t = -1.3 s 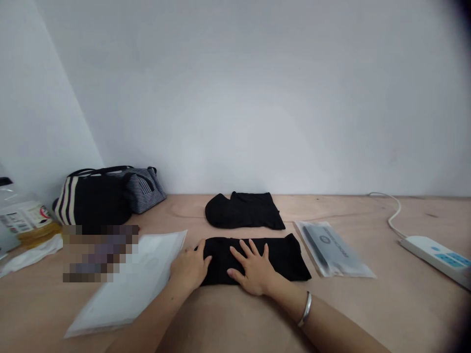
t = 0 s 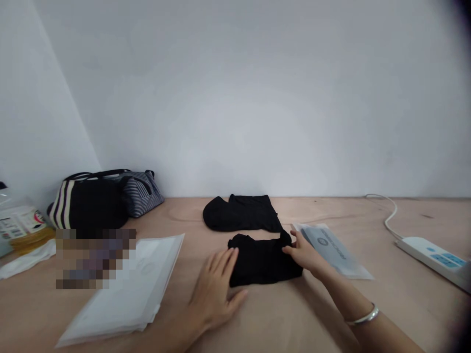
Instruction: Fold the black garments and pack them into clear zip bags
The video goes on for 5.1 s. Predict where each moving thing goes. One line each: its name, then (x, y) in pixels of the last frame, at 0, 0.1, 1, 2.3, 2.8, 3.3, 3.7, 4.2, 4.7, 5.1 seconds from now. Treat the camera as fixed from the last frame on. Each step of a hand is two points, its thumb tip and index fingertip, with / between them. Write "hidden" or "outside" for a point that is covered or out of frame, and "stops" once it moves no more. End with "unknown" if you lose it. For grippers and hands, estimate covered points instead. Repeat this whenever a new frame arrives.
black balaclava: (263, 260) (260, 259) (246, 264) (248, 271) (263, 263) (273, 257) (263, 264) (267, 269) (256, 296) (256, 294)
clear zip bag with logo: (128, 285) (128, 285) (128, 285) (128, 285) (132, 284) (222, 273) (226, 273) (226, 273) (236, 258) (236, 257)
left hand: (245, 289)/(239, 252) (233, 290)/(221, 252) (242, 290)/(242, 247) (242, 275)/(245, 254) (171, 257)/(165, 266) (241, 257)/(242, 266) (242, 260)/(245, 267) (243, 256)/(246, 266) (252, 275)/(252, 278) (248, 310)/(256, 275)
right hand: (285, 246)/(289, 231) (279, 240)/(282, 225) (253, 292)/(250, 254) (257, 277)/(249, 259) (260, 285)/(256, 254) (268, 267)/(264, 243) (255, 275)/(250, 256) (252, 282)/(245, 262) (263, 294)/(264, 272) (277, 328)/(255, 268)

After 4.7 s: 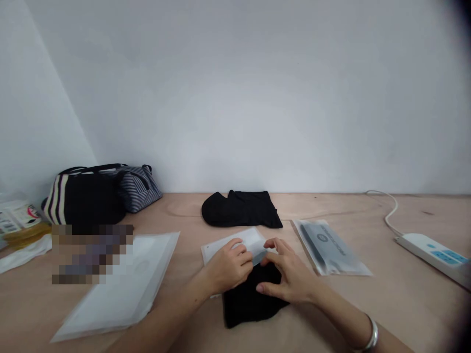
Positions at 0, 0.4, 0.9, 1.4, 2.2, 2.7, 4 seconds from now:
black balaclava: (254, 292) (254, 291) (249, 277) (248, 275) (243, 273) (245, 263) (246, 264)
clear zip bag with logo: (234, 254) (234, 253) (240, 254) (240, 258) (243, 264) stops
left hand: (250, 271)/(250, 275) (246, 306)/(254, 271) (242, 298)/(253, 268) (232, 281)/(251, 273) (215, 291)/(228, 275) (206, 283)/(214, 291) (247, 264)/(246, 245)
right hand: (261, 290)/(263, 269) (276, 324)/(253, 264) (264, 291)/(255, 268) (270, 280)/(256, 269) (261, 282)/(263, 269) (215, 294)/(216, 294) (249, 285)/(245, 248)

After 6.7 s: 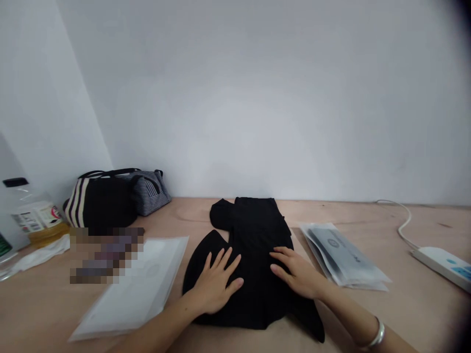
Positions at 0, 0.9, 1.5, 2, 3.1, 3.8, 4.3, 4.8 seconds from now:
black balaclava: (252, 276) (247, 291) (251, 274) (247, 273) (254, 273) (276, 271) (269, 269) (252, 266)
left hand: (243, 279)/(243, 255) (195, 349)/(197, 349) (213, 248)/(210, 252) (241, 274)/(238, 253) (199, 271)/(206, 259) (269, 285)/(275, 268) (230, 309)/(215, 263) (230, 313)/(217, 260)
right hand: (273, 270)/(268, 259) (318, 349)/(310, 344) (305, 252)/(292, 250) (266, 276)/(263, 255) (226, 284)/(230, 255) (301, 273)/(300, 243) (290, 251)/(291, 232) (230, 278)/(230, 243)

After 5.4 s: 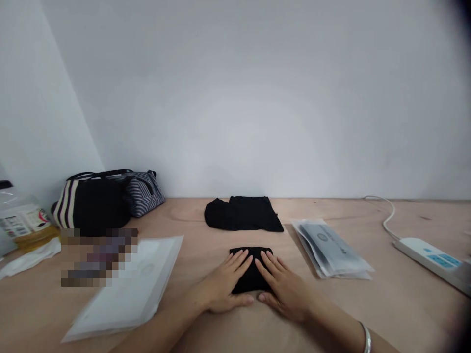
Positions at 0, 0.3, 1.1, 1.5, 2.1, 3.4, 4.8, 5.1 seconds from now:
black balaclava: (251, 270) (250, 269) (245, 277) (266, 269) (268, 265) (266, 273) (252, 290) (252, 291)
clear zip bag with logo: (130, 284) (130, 284) (130, 284) (130, 284) (148, 275) (223, 275) (240, 255) (242, 257)
left hand: (252, 302)/(254, 258) (250, 308)/(253, 261) (241, 274)/(245, 256) (198, 252)/(198, 249) (189, 241)/(184, 250) (242, 255)/(246, 265) (245, 306)/(255, 272) (243, 289)/(253, 272)
right hand: (261, 297)/(255, 262) (270, 283)/(254, 265) (252, 286)/(243, 260) (264, 264)/(273, 262) (258, 290)/(255, 252) (249, 284)/(240, 261) (267, 308)/(257, 267) (265, 290)/(256, 266)

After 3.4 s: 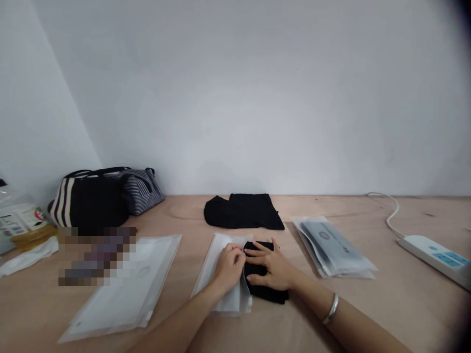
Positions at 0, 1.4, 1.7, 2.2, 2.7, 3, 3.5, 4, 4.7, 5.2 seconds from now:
black balaclava: (266, 272) (252, 289) (251, 290) (248, 284) (248, 273) (247, 274) (248, 271) (247, 272) (249, 268) (249, 268)
clear zip bag with logo: (222, 274) (239, 254) (241, 256) (243, 256) (242, 257) (241, 261) (246, 265) stops
left hand: (241, 253)/(246, 263) (244, 306)/(254, 272) (243, 288)/(252, 271) (240, 288)/(250, 274) (238, 285)/(249, 278) (240, 289)/(248, 283) (235, 286)/(248, 292) (235, 298)/(246, 282) (208, 292)/(218, 291) (210, 291)/(214, 302)
right hand: (249, 284)/(240, 260) (267, 307)/(257, 266) (265, 290)/(256, 265) (267, 290)/(255, 270) (269, 280)/(258, 273) (272, 281)/(259, 276) (277, 278)/(267, 270) (251, 287)/(253, 278) (216, 305)/(220, 290) (277, 296)/(281, 306)

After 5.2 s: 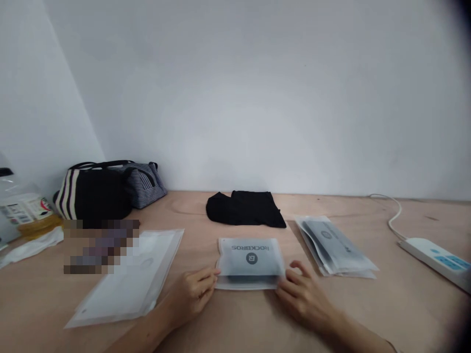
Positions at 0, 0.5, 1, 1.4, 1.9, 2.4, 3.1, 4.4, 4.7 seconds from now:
black balaclava: (251, 264) (252, 265) (252, 263) (248, 262) (325, 220) (339, 242) stops
clear zip bag with logo: (251, 263) (252, 264) (252, 262) (247, 261) (325, 220) (341, 242) stops
black balaclava: (246, 209) (246, 209) (246, 209) (246, 209) (246, 209) (246, 209) (245, 208) (246, 286) (245, 295)
left hand: (212, 284)/(215, 295) (248, 271)/(251, 249) (250, 267)/(248, 246) (218, 232)/(229, 228) (216, 233)/(225, 231) (234, 245)/(235, 238) (234, 221)/(235, 218) outside/(221, 311) (180, 343)/(189, 336)
right hand: (278, 292)/(281, 302) (257, 279)/(250, 246) (254, 298)/(248, 246) (255, 284)/(234, 269) (314, 227)/(303, 210) (283, 237)/(278, 236) (274, 228)/(266, 225) (294, 351)/(290, 323) outside/(308, 352)

